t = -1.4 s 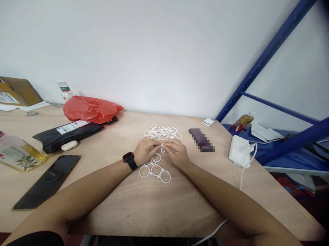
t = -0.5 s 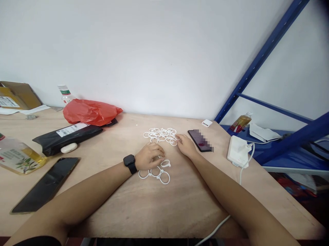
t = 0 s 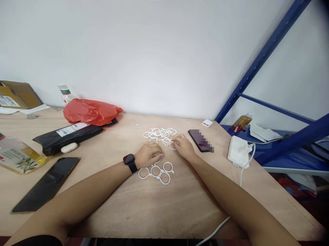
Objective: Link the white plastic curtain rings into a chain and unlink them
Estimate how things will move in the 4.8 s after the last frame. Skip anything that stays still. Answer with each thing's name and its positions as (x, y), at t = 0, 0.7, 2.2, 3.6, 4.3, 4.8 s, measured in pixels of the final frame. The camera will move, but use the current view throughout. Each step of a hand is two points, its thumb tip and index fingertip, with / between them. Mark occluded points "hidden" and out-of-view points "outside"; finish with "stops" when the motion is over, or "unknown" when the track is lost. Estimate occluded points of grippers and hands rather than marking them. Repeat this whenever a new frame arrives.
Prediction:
white plastic curtain ring: (173, 145) (169, 142) (163, 152) (164, 158) stops
white plastic curtain ring: hidden hidden hidden (173, 141) (162, 149) (162, 152)
left hand: (163, 154)/(162, 156) (162, 154)/(162, 154) (162, 152)/(162, 152) (163, 154)/(165, 153) (161, 150)/(161, 149) (162, 151)/(161, 151)
right hand: (174, 142)/(171, 141) (172, 143)/(171, 141) (164, 150)/(163, 151) (174, 142)/(172, 140) (164, 149)/(161, 148) (164, 150)/(162, 150)

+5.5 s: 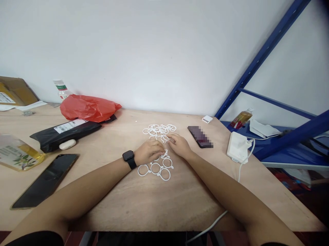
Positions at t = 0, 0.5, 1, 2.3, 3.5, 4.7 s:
white plastic curtain ring: (166, 139) (164, 140) (161, 144) hidden hidden hidden
white plastic curtain ring: hidden hidden hidden (162, 140) (161, 146) (162, 152)
left hand: (164, 153)/(165, 153) (160, 145)/(161, 140) (160, 145)/(161, 143) (162, 149)/(165, 149) (160, 146)/(162, 145) (157, 143)/(154, 144)
right hand: (169, 140)/(165, 136) (167, 140)/(165, 140) (163, 146)/(161, 145) (166, 144)/(162, 138) (162, 145)/(162, 145) (164, 144)/(161, 143)

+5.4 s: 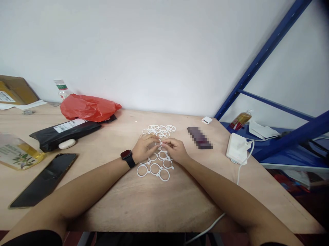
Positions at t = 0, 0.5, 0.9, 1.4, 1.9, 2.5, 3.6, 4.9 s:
white plastic curtain ring: (160, 143) (159, 147) (158, 145) (155, 148) hidden hidden hidden hidden
white plastic curtain ring: hidden hidden hidden hidden (153, 137) (163, 143) (160, 147) hidden
left hand: (160, 146)/(161, 142) (160, 145)/(160, 145) (154, 143)/(155, 138) (154, 142)/(154, 138) (152, 141)/(153, 141) (158, 147)/(162, 148) (159, 147)/(160, 147) (158, 142)/(159, 138)
right hand: (162, 144)/(161, 143) (161, 144)/(159, 145) (161, 149)/(160, 149) (160, 150)/(158, 150) (160, 150)/(157, 151) (166, 139)/(164, 135) (160, 147)/(161, 146) (164, 143)/(161, 135)

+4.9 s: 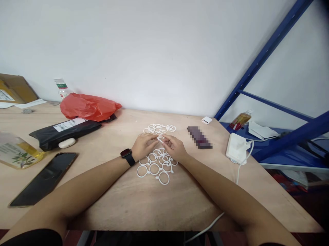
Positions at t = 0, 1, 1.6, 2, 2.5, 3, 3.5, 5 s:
white plastic curtain ring: (160, 139) (161, 148) (161, 150) hidden hidden hidden hidden hidden
white plastic curtain ring: hidden hidden (166, 138) (164, 138) (160, 142) (160, 148) hidden hidden
white plastic curtain ring: hidden hidden hidden hidden hidden (159, 135) (159, 135) (160, 146)
left hand: (158, 142)/(159, 138) (160, 146)/(159, 146) (161, 147)/(161, 147) (158, 142)/(160, 139) (159, 143)/(160, 142) (160, 145)/(160, 146) (161, 149)/(161, 150) (160, 146)/(160, 146)
right hand: (164, 143)/(161, 135) (163, 144)/(159, 145) (168, 140)/(166, 137) (167, 140)/(165, 141) (163, 144)/(161, 141) (162, 145)/(160, 145) (167, 140)/(160, 133) (162, 144)/(161, 144)

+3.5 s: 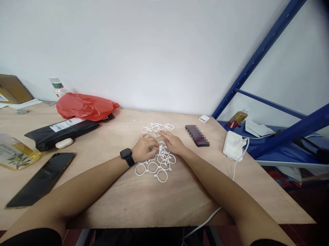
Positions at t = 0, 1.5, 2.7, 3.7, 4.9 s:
white plastic curtain ring: (157, 135) (158, 144) hidden hidden hidden
white plastic curtain ring: hidden (168, 127) (168, 129) (157, 141) hidden
left hand: (158, 148)/(159, 148) (158, 144)/(158, 145) (159, 147)/(158, 147) (156, 141)/(156, 139) (156, 142)/(158, 141)
right hand: (165, 139)/(158, 132) (160, 143)/(159, 143) (170, 136)/(168, 131) (159, 145)/(158, 145) (171, 132)/(169, 129)

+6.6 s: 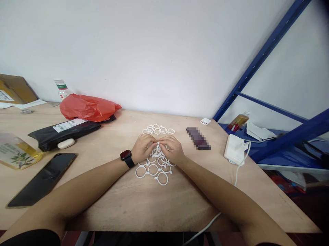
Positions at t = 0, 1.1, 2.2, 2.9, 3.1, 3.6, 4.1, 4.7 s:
white plastic curtain ring: (171, 131) (171, 131) (158, 145) hidden hidden hidden hidden hidden
white plastic curtain ring: hidden hidden (163, 130) (164, 131) (163, 136) (165, 135) (162, 137) (159, 139)
right hand: (160, 144)/(157, 144) (173, 137)/(170, 130) (160, 144)/(158, 144) (167, 139)/(162, 131) (167, 139)/(164, 133) (167, 135)/(163, 130) (164, 141)/(160, 132) (164, 139)/(161, 134)

